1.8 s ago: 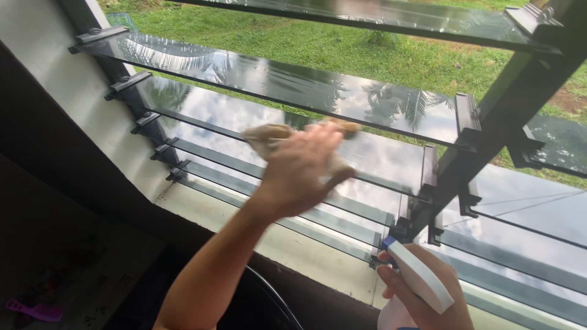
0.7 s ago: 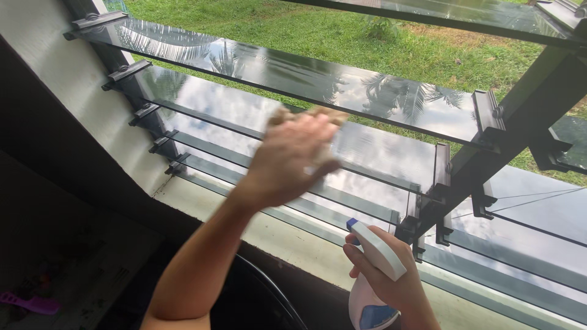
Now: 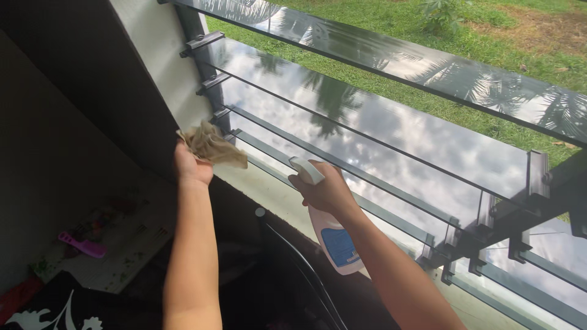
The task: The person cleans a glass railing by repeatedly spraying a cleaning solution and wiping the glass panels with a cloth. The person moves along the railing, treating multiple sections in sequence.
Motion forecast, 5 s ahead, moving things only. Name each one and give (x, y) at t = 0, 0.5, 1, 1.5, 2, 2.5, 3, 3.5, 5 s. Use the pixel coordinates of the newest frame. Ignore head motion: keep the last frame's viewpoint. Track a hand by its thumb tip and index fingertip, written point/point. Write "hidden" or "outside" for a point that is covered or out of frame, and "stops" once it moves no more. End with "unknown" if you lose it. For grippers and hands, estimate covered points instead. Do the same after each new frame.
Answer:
beige cleaning cloth: (212, 147) (260, 165) (227, 136) (355, 201) (217, 124) (334, 190) (206, 144) (297, 199) (234, 169)
white spray bottle with blue nozzle: (327, 218) (342, 231) (367, 249) (384, 262) (397, 266) (417, 275) (405, 272) (400, 270) (407, 279)
left hand: (182, 131)/(196, 122) (307, 163)/(302, 160) (271, 140)/(267, 140) (389, 221)/(393, 214) (262, 131)/(259, 123) (384, 216)/(388, 206) (189, 140)/(195, 137) (338, 204)/(336, 201) (273, 166)/(273, 157)
right hand: (288, 179)/(298, 184) (307, 195)/(311, 192) (329, 214)/(334, 216) (348, 234)/(351, 217) (366, 231)/(370, 223) (385, 243)/(389, 234) (368, 235)/(375, 232) (365, 239)/(371, 231) (373, 244)/(377, 241)

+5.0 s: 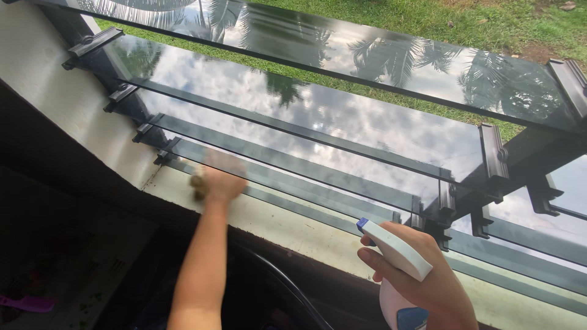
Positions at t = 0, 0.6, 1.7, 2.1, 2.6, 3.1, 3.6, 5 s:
beige cleaning cloth: (200, 183) (223, 166) (162, 169) (310, 209) (169, 151) (229, 207) (333, 243) (451, 225)
white spray bottle with blue nozzle: (399, 282) (411, 283) (358, 257) (363, 251) (381, 263) (426, 288) outside outside
left hand: (242, 173)/(241, 162) (246, 166)/(242, 159) (209, 152)/(201, 141) (359, 230)/(360, 215) (184, 165)/(181, 156) (224, 205)/(227, 192) (332, 245)/(335, 226) (503, 234)/(501, 220)
right hand: (359, 251)/(362, 244) (373, 255)/(376, 247) (327, 225)/(332, 220) (340, 220)/(344, 205) (356, 229)/(359, 222) (400, 258)/(400, 244) (470, 300)/(470, 292) outside

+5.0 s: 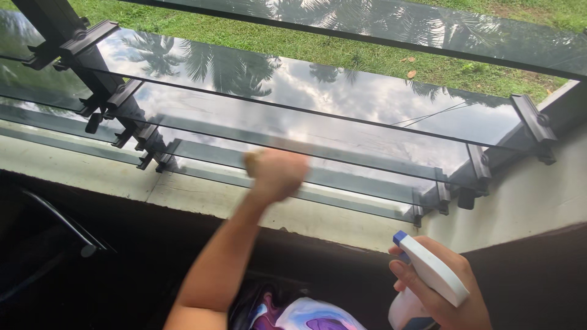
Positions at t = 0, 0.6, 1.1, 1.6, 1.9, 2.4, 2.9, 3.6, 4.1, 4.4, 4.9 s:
beige cleaning cloth: (254, 162) (364, 172) (187, 158) (346, 193) (245, 181) (176, 191) (321, 215) (251, 182) (268, 182) (232, 185) (370, 208)
white spray bottle with blue nozzle: (420, 289) (478, 288) (471, 294) (450, 284) (423, 277) (407, 275) (408, 274) (412, 273) (399, 271) (417, 270) (459, 284)
left hand: (296, 165)/(299, 155) (427, 185)/(417, 181) (238, 143)/(232, 152) (401, 205)/(402, 179) (297, 185)/(298, 163) (176, 187)/(171, 177) (370, 229)/(366, 205) (276, 174)/(267, 160) (290, 177)/(288, 172) (265, 170)/(245, 154) (398, 230)/(397, 201)
right hand: (395, 267)/(398, 255) (456, 259)/(456, 246) (455, 263)/(453, 248) (436, 254)/(436, 238) (407, 246)/(409, 231) (390, 246)/(390, 233) (389, 249)/(391, 234) (390, 244)/(391, 232) (377, 244)/(377, 230) (397, 240)/(397, 228) (439, 251)/(438, 240)

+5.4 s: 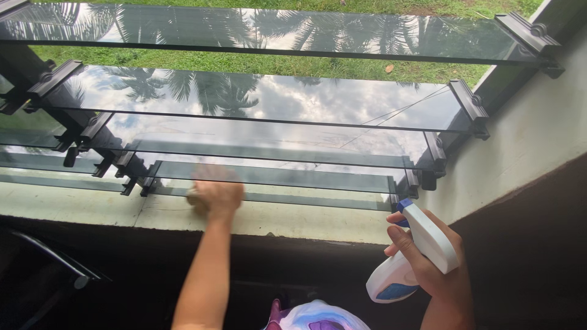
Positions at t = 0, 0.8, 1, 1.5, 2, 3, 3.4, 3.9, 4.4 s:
beige cleaning cloth: (199, 195) (224, 188) (152, 185) (217, 188) (297, 208) (313, 202) (166, 204) (317, 278) outside
white spray bottle with blue nozzle: (409, 257) (386, 239) (384, 243) (384, 226) (389, 201) (375, 251) (371, 253) (418, 306) outside
left hand: (240, 171)/(229, 163) (246, 194)/(242, 173) (179, 191)/(171, 172) (225, 197)/(218, 181) (325, 219)/(333, 208) (351, 193)/(351, 173) (156, 199)/(151, 183) (331, 267)/(350, 270) outside
right hand: (392, 229)/(393, 218) (376, 215)/(378, 206) (373, 218)/(375, 209) (380, 199)/(387, 194) (385, 173)/(393, 168) (366, 225)/(369, 216) (363, 228)/(366, 219) (416, 278)/(431, 274) outside

